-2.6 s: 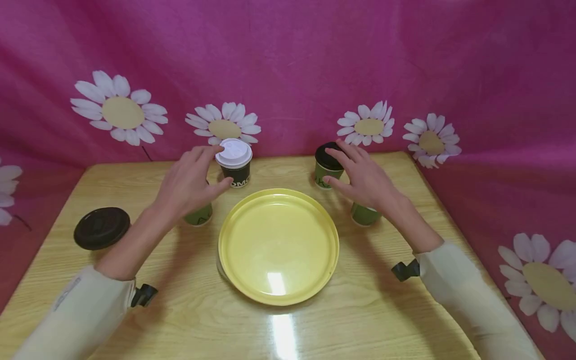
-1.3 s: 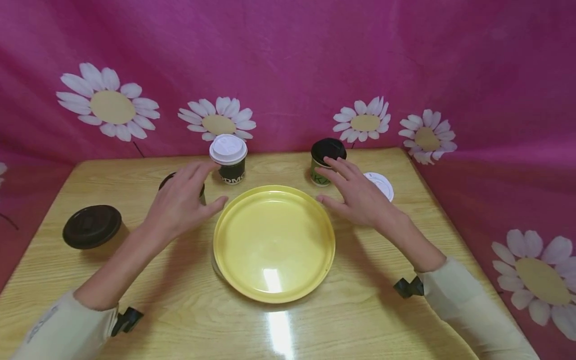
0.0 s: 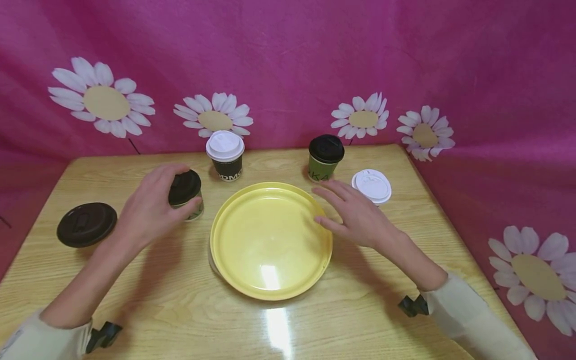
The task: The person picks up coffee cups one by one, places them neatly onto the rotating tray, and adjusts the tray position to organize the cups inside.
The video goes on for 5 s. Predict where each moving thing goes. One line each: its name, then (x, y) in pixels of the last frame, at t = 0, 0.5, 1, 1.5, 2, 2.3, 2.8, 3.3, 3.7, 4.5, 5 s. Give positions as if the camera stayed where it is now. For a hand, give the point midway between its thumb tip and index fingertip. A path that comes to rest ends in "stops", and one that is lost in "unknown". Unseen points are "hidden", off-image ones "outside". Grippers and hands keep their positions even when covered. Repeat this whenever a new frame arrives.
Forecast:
left hand: (202, 184) (194, 188) (185, 190) (178, 197) (170, 196) (169, 198) (168, 202) (166, 201) (170, 203) (172, 199) (180, 195)
right hand: (317, 203) (314, 214) (311, 225) (313, 233) (315, 242) (314, 245) (314, 253) (316, 261) (317, 266) stops

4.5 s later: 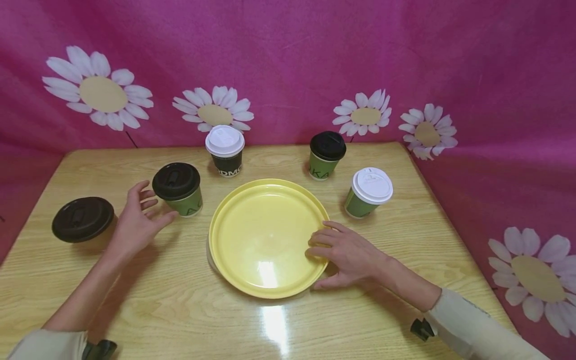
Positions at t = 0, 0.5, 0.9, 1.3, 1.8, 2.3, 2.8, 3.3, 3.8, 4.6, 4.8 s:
green paper cup with black lid: (179, 190) (179, 190) (180, 189) (180, 188) (181, 190) (188, 190) (210, 195) (219, 206) (229, 220) (241, 238) (242, 240)
left hand: (170, 195) (179, 190) (185, 189) (187, 188) (187, 189) (195, 189) (214, 196) (223, 207) (233, 220) (245, 240) (246, 242)

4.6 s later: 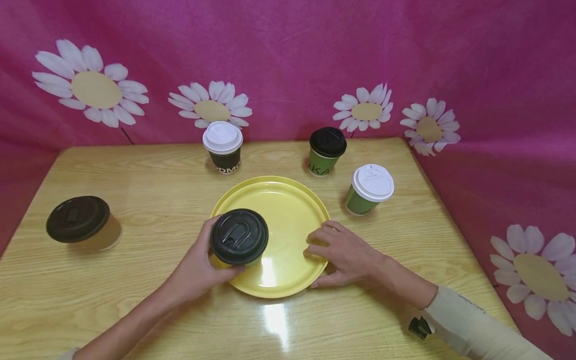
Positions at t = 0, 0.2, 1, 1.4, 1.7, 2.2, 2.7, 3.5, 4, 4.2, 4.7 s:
green paper cup with black lid: (239, 238) (241, 240) (246, 246) (247, 247) stops
left hand: (244, 240) (245, 242) (249, 248) (250, 250) (249, 251) (249, 252) (249, 252) (250, 250) (263, 259) stops

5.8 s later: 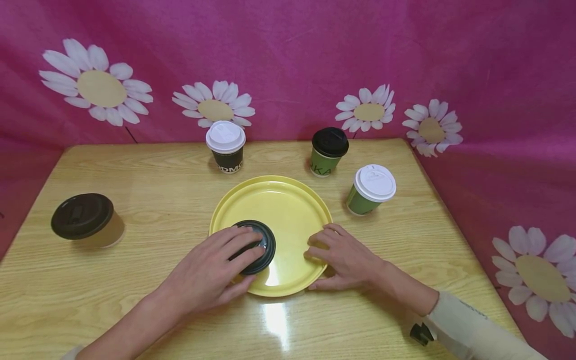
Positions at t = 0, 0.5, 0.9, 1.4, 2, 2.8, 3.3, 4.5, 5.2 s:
green paper cup with black lid: (249, 248) (247, 246) (245, 245) (243, 243) (240, 240) (238, 237) (237, 234) (236, 228) (235, 228)
left hand: (265, 260) (261, 258) (256, 256) (252, 254) (248, 251) (243, 247) (240, 245) (236, 240) (239, 237)
right hand: (312, 268) (310, 271) (308, 272) (305, 275) (301, 280) (296, 283) (293, 285) (288, 288) (287, 289)

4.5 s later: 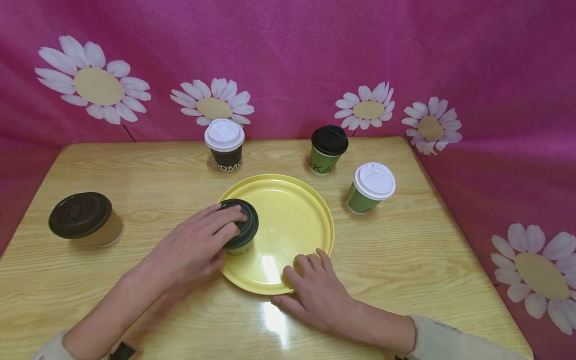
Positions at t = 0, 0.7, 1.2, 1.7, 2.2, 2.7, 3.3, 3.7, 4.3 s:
right hand: (288, 287) (286, 287) (286, 287) (286, 287) (296, 270) (311, 259) stops

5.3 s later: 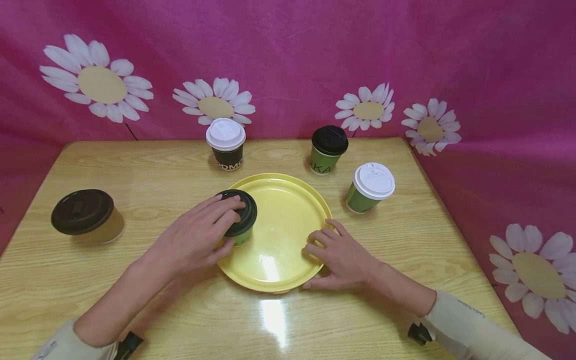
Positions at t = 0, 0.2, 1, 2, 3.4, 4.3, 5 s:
left hand: (240, 228) (240, 228) (232, 222) (177, 205) (74, 218) (79, 228) (89, 223)
right hand: (309, 265) (309, 265) (308, 266) (306, 269) (304, 272) stops

